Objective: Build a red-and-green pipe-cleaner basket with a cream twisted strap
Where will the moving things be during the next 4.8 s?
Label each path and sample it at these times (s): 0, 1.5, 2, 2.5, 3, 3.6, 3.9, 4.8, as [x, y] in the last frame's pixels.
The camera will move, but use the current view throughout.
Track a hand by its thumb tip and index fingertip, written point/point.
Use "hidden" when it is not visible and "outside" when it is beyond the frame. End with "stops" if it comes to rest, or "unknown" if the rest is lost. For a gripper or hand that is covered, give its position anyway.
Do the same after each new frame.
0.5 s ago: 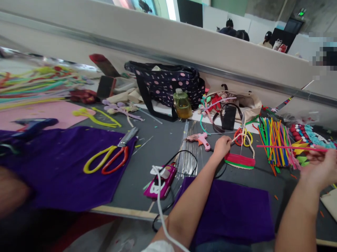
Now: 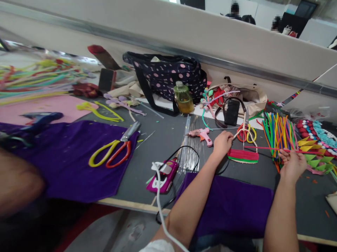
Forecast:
red pipe cleaner: [274, 149] [268, 150] [267, 150] [256, 149] [243, 149] [245, 145] [248, 145] [247, 146]
left hand: [231, 139]/[234, 139] [240, 147]/[240, 148] [239, 146]/[239, 147] [228, 143]/[230, 146] [229, 136]/[229, 135] [242, 142]/[241, 140] [248, 146]/[248, 147] [249, 147]/[248, 147]
right hand: [292, 149]/[296, 153] [278, 147]/[280, 152] [276, 147]/[279, 151] [272, 147]/[273, 148] [262, 146]/[261, 147] [258, 149]/[257, 147] [252, 149]/[249, 149] [250, 150]/[247, 149]

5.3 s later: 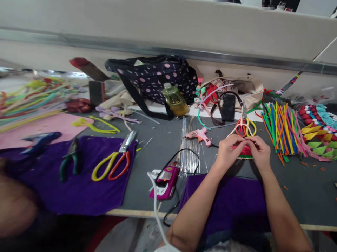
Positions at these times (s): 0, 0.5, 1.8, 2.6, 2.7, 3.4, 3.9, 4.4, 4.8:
red-and-green pipe-cleaner basket with cream strap: [244, 150] [244, 150] [244, 150] [244, 150] [244, 150] [254, 144] [254, 143] [254, 142] [246, 143]
left hand: [246, 142]/[247, 143] [243, 139]/[243, 142] [221, 129]/[219, 133] [226, 131]/[222, 135] [226, 131]/[223, 134] unknown
right hand: [248, 142]/[245, 140] [245, 142]/[243, 142] [267, 140]/[268, 140] [275, 137]/[275, 140] [276, 137]/[276, 140] [277, 137]/[276, 141] [278, 137]/[276, 141] [279, 138]/[278, 141] [271, 138]/[270, 139]

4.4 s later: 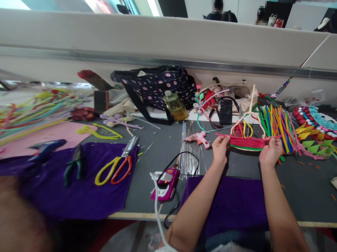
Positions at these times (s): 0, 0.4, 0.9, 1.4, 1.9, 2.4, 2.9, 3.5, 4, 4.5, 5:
red-and-green pipe-cleaner basket with cream strap: [247, 141] [239, 143] [229, 142] [228, 141] [227, 142] [226, 142] [225, 142] [225, 140] [227, 140] [227, 138] [223, 139]
red pipe cleaner: [247, 138] [242, 138] [235, 138] [236, 137] [241, 140] [240, 140] [240, 142] [238, 139] stops
left hand: [230, 136]/[228, 139] [224, 135]/[222, 139] [215, 132]/[214, 137] [216, 133]/[215, 136] [222, 134]/[221, 135] [221, 134]/[220, 135] [221, 134]/[220, 135] [216, 132]/[216, 136] [217, 132]/[217, 134] [234, 137]/[234, 135] [230, 135]/[231, 136]
right hand: [273, 137]/[273, 141] [266, 138]/[265, 139] [256, 140]/[256, 141] [256, 139]/[257, 141] [246, 141]/[244, 140] [243, 142]/[241, 142] [241, 143]/[240, 143] [248, 140]/[249, 141] stops

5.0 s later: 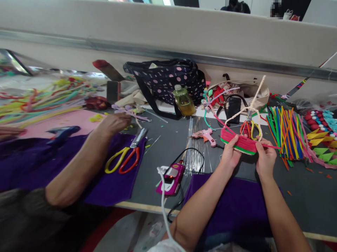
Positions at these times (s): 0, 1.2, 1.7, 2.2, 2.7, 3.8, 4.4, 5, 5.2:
red pipe cleaner: [245, 139] [243, 138] [241, 137] [241, 137] [241, 137] [240, 136] [237, 137] [239, 134] [239, 133]
left hand: [239, 135]/[239, 136] [234, 135]/[235, 135] [238, 136]/[236, 135] [237, 136]/[234, 135] [237, 136]/[234, 136] [238, 135]/[238, 135] [236, 135]/[233, 134] [235, 133]/[235, 132] [235, 134]/[235, 132]

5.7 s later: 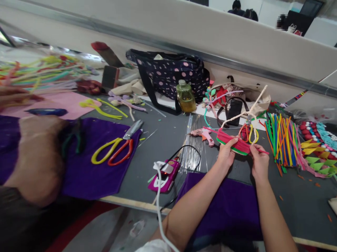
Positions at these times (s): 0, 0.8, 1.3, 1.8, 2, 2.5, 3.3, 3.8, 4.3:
red-and-green pipe-cleaner basket with cream strap: [235, 141] [246, 144] [249, 146] [252, 146] [253, 147] stops
red pipe cleaner: [239, 139] [248, 141] [251, 142] [255, 144] stops
left hand: [238, 139]/[235, 138] [236, 136]/[231, 132] [234, 134]/[232, 135] [236, 136]/[235, 136] [237, 137]/[235, 137] [239, 139]/[237, 139] [238, 141]/[237, 141] [238, 140]/[236, 140] [232, 137]/[226, 131]
right hand: [252, 146]/[253, 146] [262, 147]/[262, 147] [268, 148]/[267, 148] [272, 148]/[272, 148] [273, 148]/[273, 148] [274, 148]/[275, 150] [272, 147]/[272, 149] [274, 147]/[274, 149] [272, 147]/[272, 148]

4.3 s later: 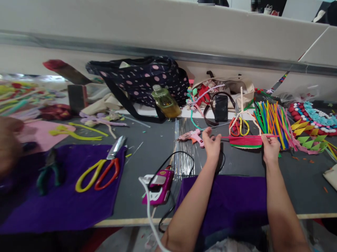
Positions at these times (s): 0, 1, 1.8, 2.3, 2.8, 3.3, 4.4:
left hand: [220, 134]/[213, 129] [244, 149]/[248, 137] [231, 139]/[234, 139] [229, 138]/[226, 140] [229, 138]/[224, 140] [227, 136]/[223, 138] [227, 135]/[222, 138]
right hand: [262, 135]/[262, 136] [261, 135]/[261, 136] [270, 135]/[271, 136] [269, 135]/[270, 135] [269, 135]/[270, 135] [268, 135]/[267, 136] [265, 135]/[266, 136]

